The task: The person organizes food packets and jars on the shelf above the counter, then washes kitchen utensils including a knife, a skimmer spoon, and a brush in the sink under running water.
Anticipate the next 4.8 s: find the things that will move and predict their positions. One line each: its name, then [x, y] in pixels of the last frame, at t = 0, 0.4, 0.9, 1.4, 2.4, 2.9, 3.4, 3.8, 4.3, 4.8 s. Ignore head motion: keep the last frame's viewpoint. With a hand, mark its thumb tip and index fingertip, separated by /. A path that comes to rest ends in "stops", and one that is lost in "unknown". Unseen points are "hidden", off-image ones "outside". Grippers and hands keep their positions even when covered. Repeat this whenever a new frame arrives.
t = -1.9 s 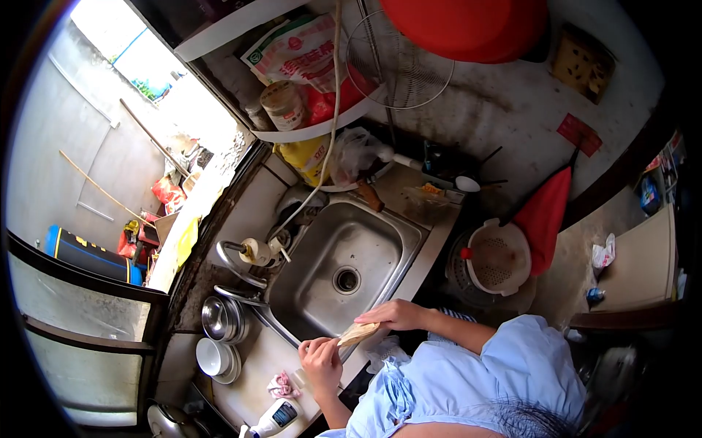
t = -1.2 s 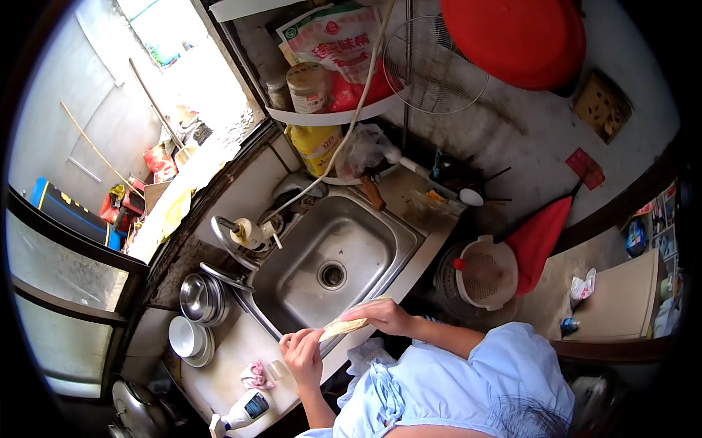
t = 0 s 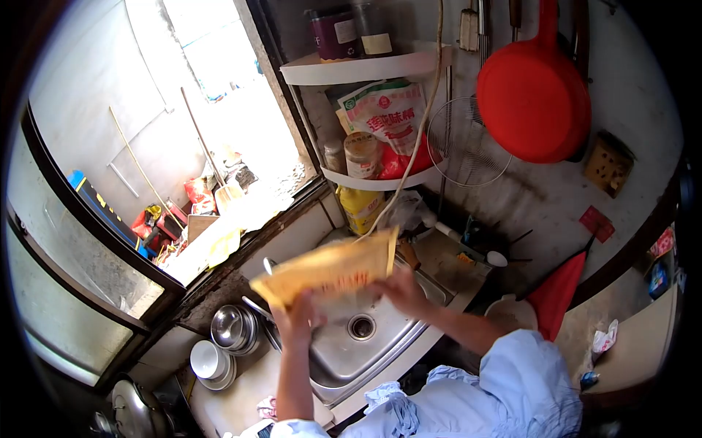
beige pouch with red lettering: [329, 279] [299, 6] [301, 28] [319, 26] hidden hidden hidden [309, 36] stops
small translucent plastic cup: [296, 404] [296, 404] [296, 404] [296, 404] [296, 404] [296, 404] [291, 401] [352, 167] hidden hidden
left hand: [303, 286]/[294, 275] [294, 51]/[264, 40] [309, 60]/[285, 54] [338, 63]/[313, 44] [330, 390]/[320, 378] outside [307, 437]/[305, 434] [328, 401]/[328, 398] [337, 391]/[337, 386] [342, 376]/[338, 365]
right hand: [368, 281]/[366, 282] outside/[342, 5] [325, 34]/[338, 26] [340, 34]/[357, 25] [377, 317]/[369, 313] [316, 400]/[299, 399] [304, 403]/[284, 402] [342, 181]/[362, 133] [390, 47]/[402, 38] [385, 98]/[387, 80]

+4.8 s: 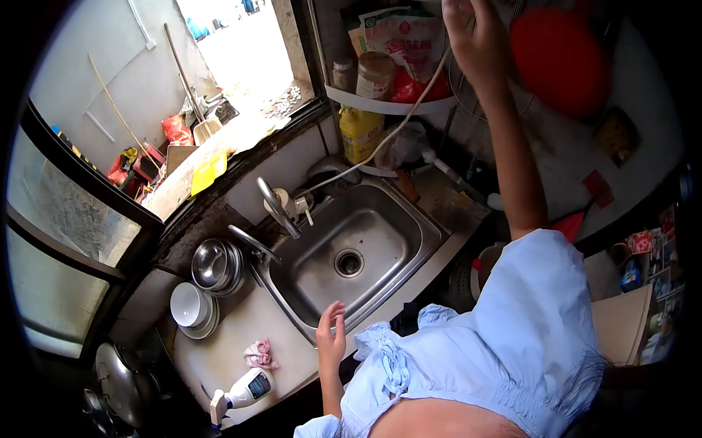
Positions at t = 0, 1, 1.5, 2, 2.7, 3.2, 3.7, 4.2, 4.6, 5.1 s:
cream and orange seasoning packet: [247, 137] [247, 137] [247, 137] [247, 137] [249, 128] [236, 84] [338, 227] [343, 206] [311, 87] outside
left hand: [343, 314]/[338, 302] [352, 273]/[358, 254] [370, 285]/[374, 272] [337, 271]/[324, 256] [312, 316]/[313, 308] [294, 310]/[295, 304] [341, 252]/[327, 232] [343, 214]/[345, 209] [293, 101]/[306, 96] outside
right hand: [443, 5]/outside [396, 269]/[392, 236] [381, 278]/[371, 254] [370, 257]/[361, 237] [258, 101]/[251, 106] [225, 45]/[227, 46] [330, 201]/[322, 199] [361, 177]/[355, 171] outside [497, 6]/outside

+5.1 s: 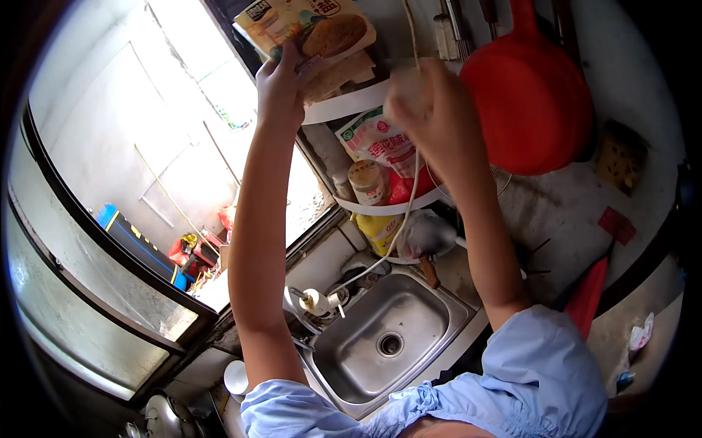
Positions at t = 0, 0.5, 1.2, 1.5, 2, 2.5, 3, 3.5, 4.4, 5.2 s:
small translucent plastic cup: [408, 93] [430, 247] [449, 245] [444, 253] [424, 282] [440, 301] [453, 314] [448, 317] [468, 319] [467, 323]
cream and orange seasoning packet: [309, 26] [375, 42] [393, 34] [392, 40] [389, 43] [385, 46] stops
yellow seasoning packet: [250, 277] [250, 277] [250, 277] [250, 277] [250, 277] [250, 277] [235, 270] [236, 234] [316, 56] [348, 37]
left hand: [290, 35]/[305, 40] [364, 57]/[347, 64] [383, 47]/[361, 51] [387, 57]/[365, 52] [190, 230]/[185, 226] [258, 297]/[250, 280] [228, 261]/[229, 260] [212, 207]/[215, 212] outside [341, 55]/[309, 42]
right hand: [398, 111]/[421, 77] [429, 262]/[439, 224] [445, 253]/[458, 220] [438, 259]/[449, 225] [421, 291]/[420, 257] [431, 313]/[437, 284] [445, 322]/[454, 296] [438, 324]/[445, 302] [467, 326]/[473, 305] [465, 330]/[473, 308]

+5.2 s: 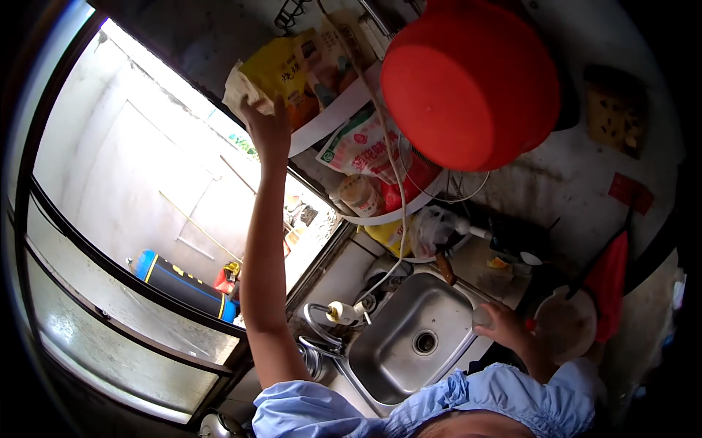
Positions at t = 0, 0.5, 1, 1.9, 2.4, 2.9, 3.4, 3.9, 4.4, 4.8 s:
small translucent plastic cup: [483, 318] [484, 321] [483, 321] [408, 364] [414, 388] [389, 352] stops
yellow seasoning packet: [281, 74] [295, 71] stops
clear plastic bag of brown spices: [494, 280] [494, 280] [494, 280] [494, 280] [494, 280] [494, 280] [494, 280] [494, 280] [459, 333] [418, 353]
left hand: [282, 93]/[252, 89] [303, 90]/[306, 94] [301, 121]/[292, 105] [376, 393]/[355, 377] [371, 390]/[371, 388] [377, 393]/[377, 390] [395, 380]/[397, 377] [394, 381]/[396, 379] [420, 367]/[411, 350] [407, 346]/[410, 337]
right hand: [477, 327]/[484, 303] [477, 328]/[484, 306] [472, 331]/[479, 304] [375, 394]/[347, 370] [381, 400]/[364, 374] [477, 363]/[473, 351] [529, 320]/[533, 304] [502, 271]/[504, 268] [473, 319]/[474, 318] [431, 335]/[432, 327]

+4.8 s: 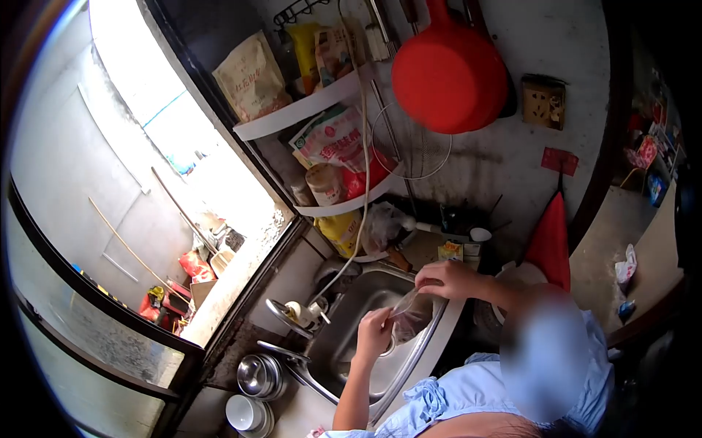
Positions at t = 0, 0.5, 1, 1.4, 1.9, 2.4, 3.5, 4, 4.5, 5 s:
clear plastic bag of brown spices: [409, 318] [329, 204] [268, 68] [281, 74] [278, 75] hidden [270, 78] stops
small yellow and white yeast packet: [451, 253] [451, 253] [451, 253] [451, 253] [451, 253] [451, 253] [435, 249] [368, 222] [353, 237] [368, 263]
left hand: [392, 317]/[394, 307] [296, 202]/[295, 192] [277, 99]/[256, 93] [292, 90]/[274, 89] [297, 89]/[277, 90] [305, 105]/[291, 95] [337, 224]/[339, 210] [356, 222]/[355, 220] [336, 234]/[332, 230] [338, 251]/[337, 239]
right hand: [423, 289]/[421, 282] [314, 150]/[313, 146] [263, 28]/[261, 25] [280, 38]/[279, 35] [298, 61]/[296, 59] [405, 124]/[398, 116] [440, 247]/[438, 242] [374, 202]/[370, 194] [364, 230]/[354, 217] [371, 233]/[365, 228]

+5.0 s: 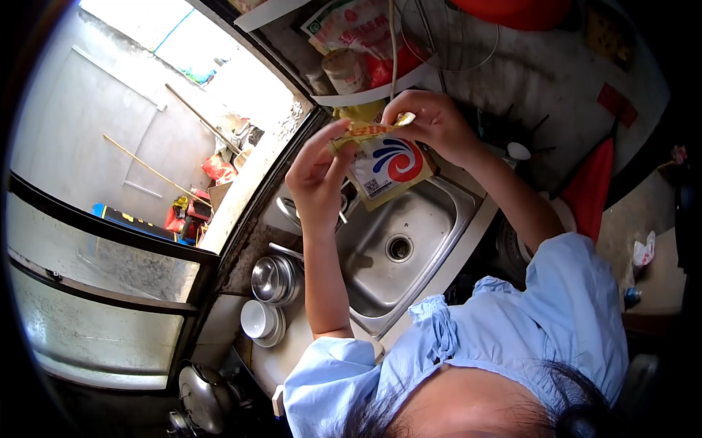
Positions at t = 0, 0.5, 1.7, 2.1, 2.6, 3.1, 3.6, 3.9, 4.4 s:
small yellow and white yeast packet: [384, 162] [384, 152] outside outside outside outside outside outside hidden
left hand: [347, 145]/[346, 129] [347, 151]/[352, 132] [303, 54]/[283, 42] [384, 208]/[386, 193] [377, 232]/[382, 224] [387, 239]/[392, 232] [391, 249]/[392, 240] [392, 251]/[392, 244] [389, 253]/[388, 247]
right hand: [390, 124]/[382, 117] [388, 138]/[380, 127] outside outside outside outside outside outside outside

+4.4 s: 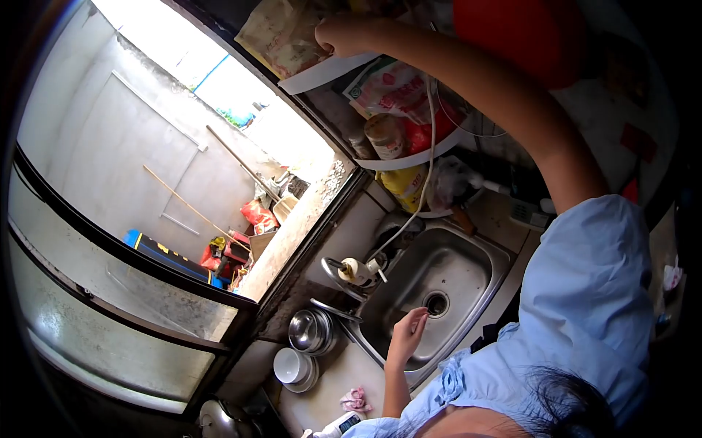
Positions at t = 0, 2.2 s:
left hand: [426, 314]/[426, 307] outside/[230, 433]

